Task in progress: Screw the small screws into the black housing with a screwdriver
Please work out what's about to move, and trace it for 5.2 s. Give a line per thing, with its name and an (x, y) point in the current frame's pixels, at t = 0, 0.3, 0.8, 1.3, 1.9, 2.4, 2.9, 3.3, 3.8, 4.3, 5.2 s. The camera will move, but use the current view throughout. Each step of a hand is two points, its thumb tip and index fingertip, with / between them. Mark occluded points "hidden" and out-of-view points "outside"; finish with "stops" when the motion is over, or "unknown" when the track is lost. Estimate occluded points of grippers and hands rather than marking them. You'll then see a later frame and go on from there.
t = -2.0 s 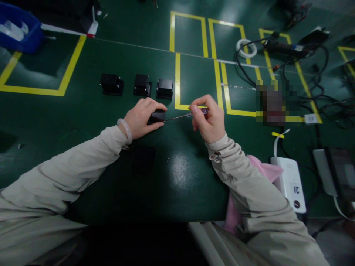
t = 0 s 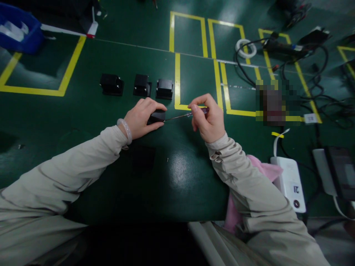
right hand: (191, 105)/(190, 109) (192, 105)/(190, 103) (190, 106)/(189, 106) (190, 107)/(191, 109) (192, 105)/(192, 111) (191, 107)/(191, 110) (187, 112)/(187, 114) stops

